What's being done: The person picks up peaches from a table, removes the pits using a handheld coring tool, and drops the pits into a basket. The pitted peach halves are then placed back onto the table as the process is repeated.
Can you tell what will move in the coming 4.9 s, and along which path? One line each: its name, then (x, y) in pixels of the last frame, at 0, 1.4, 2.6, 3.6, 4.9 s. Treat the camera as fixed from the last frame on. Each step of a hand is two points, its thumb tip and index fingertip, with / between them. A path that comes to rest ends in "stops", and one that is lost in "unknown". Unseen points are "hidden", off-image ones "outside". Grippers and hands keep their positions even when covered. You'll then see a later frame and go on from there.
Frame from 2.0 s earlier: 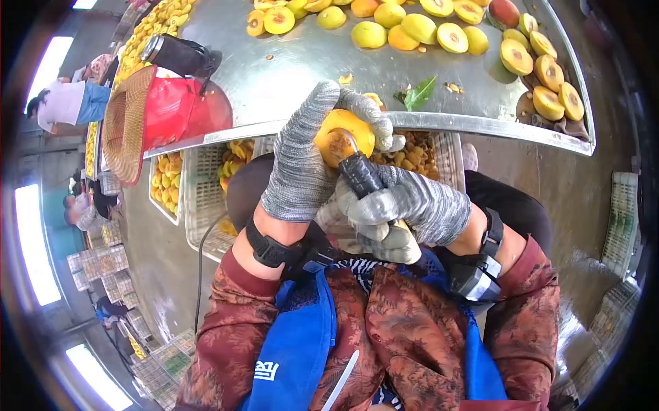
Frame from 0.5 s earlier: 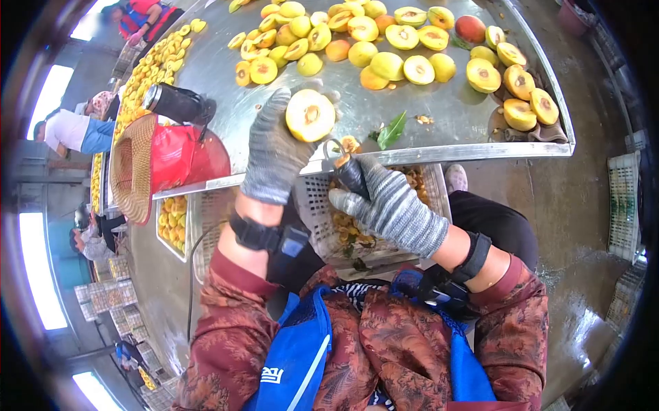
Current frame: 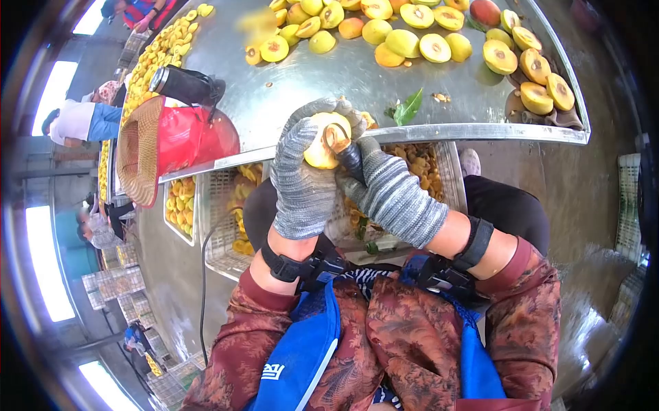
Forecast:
black-handled coring tool: (349, 158) (343, 177) (351, 201) (344, 199) (371, 158)
yellow peach half: (325, 140) (327, 161) (337, 173) (243, 167) hidden
orange-yellow peach half: (388, 55) (388, 55) (388, 55) (388, 55) (316, 84)
left hand: (303, 128)/(324, 105) (309, 147)/(319, 130) (350, 153)/(358, 154) (253, 151)/(246, 139) (294, 60)/(324, 58)
right hand: (343, 179)/(353, 136) (335, 197)/(339, 149) (339, 236)/(331, 215) (359, 205)/(356, 191) (355, 185)/(360, 150)

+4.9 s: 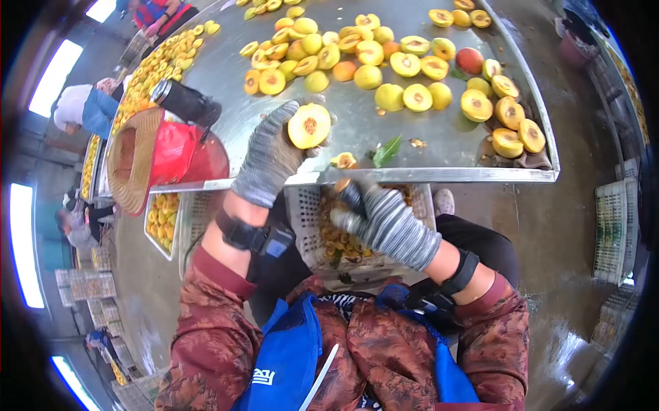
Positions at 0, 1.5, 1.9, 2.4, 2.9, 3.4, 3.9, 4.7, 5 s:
black-handled coring tool: (350, 195) (329, 225) (327, 228) (325, 238) (353, 232) (346, 240) (353, 189) (332, 214) (328, 217)
orange-yellow peach half: (309, 125) (316, 202) (317, 204) (313, 201) hidden hidden hidden hidden hidden
yellow peach half: (389, 98) (389, 98) (389, 98) (389, 98) (389, 98) (390, 80) (311, 149) (312, 202) (311, 204)
left hand: (294, 103)/(319, 104) (315, 197)/(328, 178) (320, 195)/(339, 185) (298, 169)/(328, 184) (216, 181)/(208, 166) (398, 115)/(403, 84) (296, 121)/(326, 123) (302, 183)/(315, 178) (303, 178)/(323, 180)
right hand: (335, 218)/(341, 187) (325, 251)/(329, 208) (313, 255)/(315, 236) (316, 261)/(318, 259) (360, 230)/(360, 227) (361, 242)/(358, 235) (338, 213)/(349, 182) (329, 225)/(329, 198) (323, 233)/(325, 211)

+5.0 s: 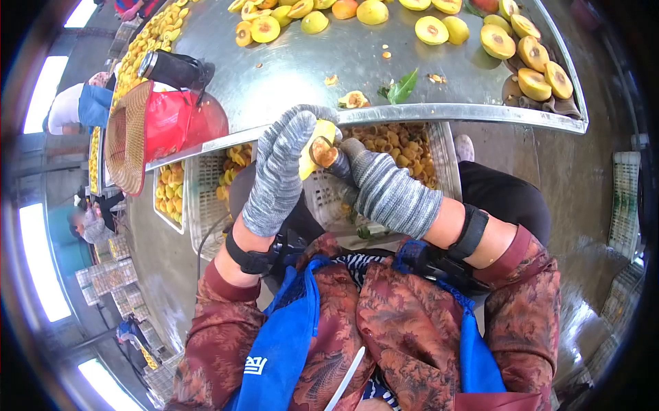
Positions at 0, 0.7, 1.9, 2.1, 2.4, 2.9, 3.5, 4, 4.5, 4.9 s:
black-handled coring tool: (339, 164) (338, 174) (336, 169) (336, 169) (333, 176) (351, 185) (341, 136) (329, 123) (333, 137) (338, 148)
yellow peach half: (317, 148) (316, 145) (329, 140) (321, 131) (282, 126) hidden hidden hidden hidden hidden
yellow peach half: (265, 29) (265, 29) (265, 29) (265, 29) (265, 29) (265, 29) (266, 39) (288, 95) (308, 110) (322, 117)
left hand: (303, 116)/(329, 117) (322, 128)/(329, 110) (339, 108)/(350, 118) (311, 85)/(339, 101) (291, 127)/(271, 92) (233, 41)/(216, 24) (268, 33)/(265, 30) (236, 73)/(286, 60) (296, 91)/(302, 72) (323, 112)/(319, 82)
right hand: (334, 183)/(335, 157) (329, 205)/(333, 161) (331, 196)/(341, 211) (329, 200)/(328, 200) (346, 182)/(342, 167) (368, 186)/(366, 178) (323, 161)/(328, 132) (309, 150)/(330, 117) (330, 162)/(337, 106) (324, 172)/(334, 131)

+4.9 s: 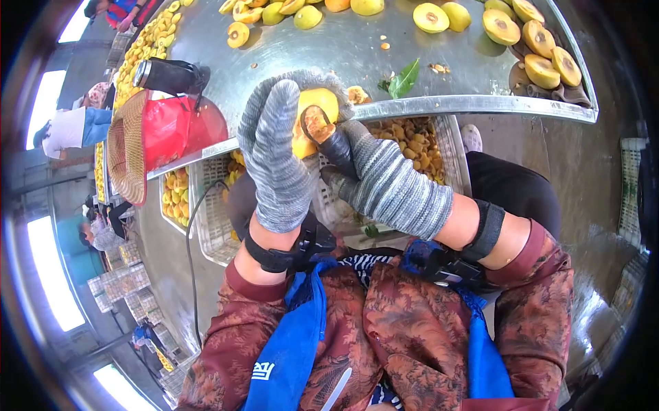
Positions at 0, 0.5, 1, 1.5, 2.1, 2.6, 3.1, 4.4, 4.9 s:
black-handled coring tool: (337, 150) (341, 163) (344, 170) (327, 189) (355, 186) (329, 175) (316, 122) (333, 160) (329, 151)
yellow peach half: (314, 121) (329, 130) (326, 137) (292, 113) hidden hidden hidden hidden hidden
orange-yellow peach half: (238, 35) (238, 35) (238, 35) (238, 35) (238, 35) (248, 40) (251, 81) (305, 135) (301, 130)
left hand: (316, 115)/(306, 84) (328, 120)/(329, 97) (342, 101)/(359, 115) (312, 125)/(292, 72) (193, 81)/(178, 72) (254, 35)/(238, 32) (214, 67)/(248, 53) (264, 128)/(287, 99) (261, 127)/(272, 91)
right hand: (323, 177)/(332, 132) (339, 192)/(337, 137) (327, 216)/(326, 190) (337, 196)/(333, 176) (376, 183)/(370, 174) (333, 184)/(335, 167) (295, 155)/(314, 119) (324, 186)/(330, 146) (320, 176)/(324, 136)

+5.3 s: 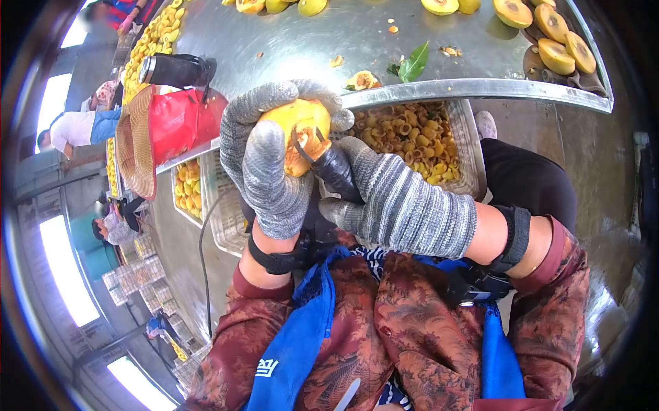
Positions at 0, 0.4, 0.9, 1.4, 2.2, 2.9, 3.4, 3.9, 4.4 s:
black-handled coring tool: (336, 173) (338, 179) (342, 185) (348, 192) (345, 198) (335, 201) (332, 202) (313, 215) (358, 189)
orange-yellow peach half: (299, 134) (294, 137) (299, 140) (313, 150) (325, 152) (317, 151) (318, 150) (314, 156) (192, 174)
left hand: (261, 128)/(276, 95) (300, 142)/(289, 108) (318, 135)/(299, 109) (330, 144)/(321, 118) (350, 157)/(354, 141) (323, 145)/(344, 134) (282, 128)/(325, 116) (256, 136)/(322, 123) (160, 173)/(184, 145)
right hand: (328, 202)/(329, 157) (331, 219)/(333, 177) (333, 227)/(329, 176) (343, 224)/(336, 177) (332, 237)/(345, 237) (322, 248)/(338, 245) (316, 243)/(329, 234) (304, 262)/(317, 260) (372, 195)/(364, 178)

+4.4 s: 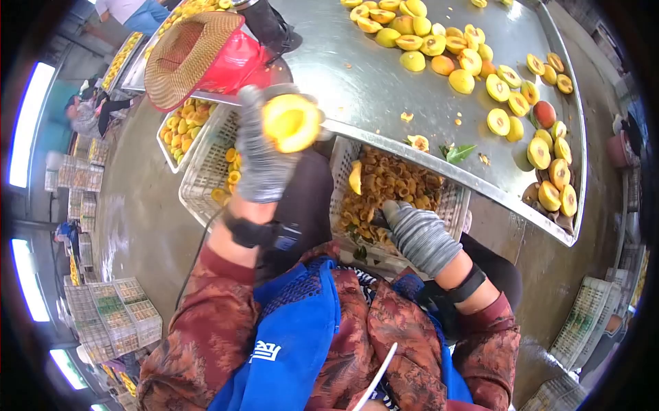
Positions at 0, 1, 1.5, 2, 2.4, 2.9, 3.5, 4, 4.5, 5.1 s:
black-handled coring tool: (380, 218) (385, 236) (417, 232) (456, 180) (424, 182) (406, 182) (391, 171) (391, 169) (397, 168) (413, 167)
yellow peach half: (498, 122) (504, 151) (516, 118) (440, 147) (431, 165) (424, 173) (404, 155) (399, 133) (407, 142) (408, 142)
left hand: (258, 98)/(293, 94) (501, 152)/(509, 136) (523, 122)/(520, 119) (442, 97)/(460, 130) (439, 119)/(449, 142) (448, 146)/(434, 155) (416, 140)/(416, 130) (425, 136)/(419, 126) (421, 127)/(418, 125) (420, 128)/(414, 125)
right hand: (388, 227)/(389, 212) (398, 244)/(396, 237) (428, 242)/(424, 231) (443, 192)/(460, 175) (420, 195)/(430, 172) (402, 193)/(411, 168) (391, 194)/(399, 166) (388, 189)/(399, 149) (390, 185)/(410, 141) (395, 182)/(403, 153)

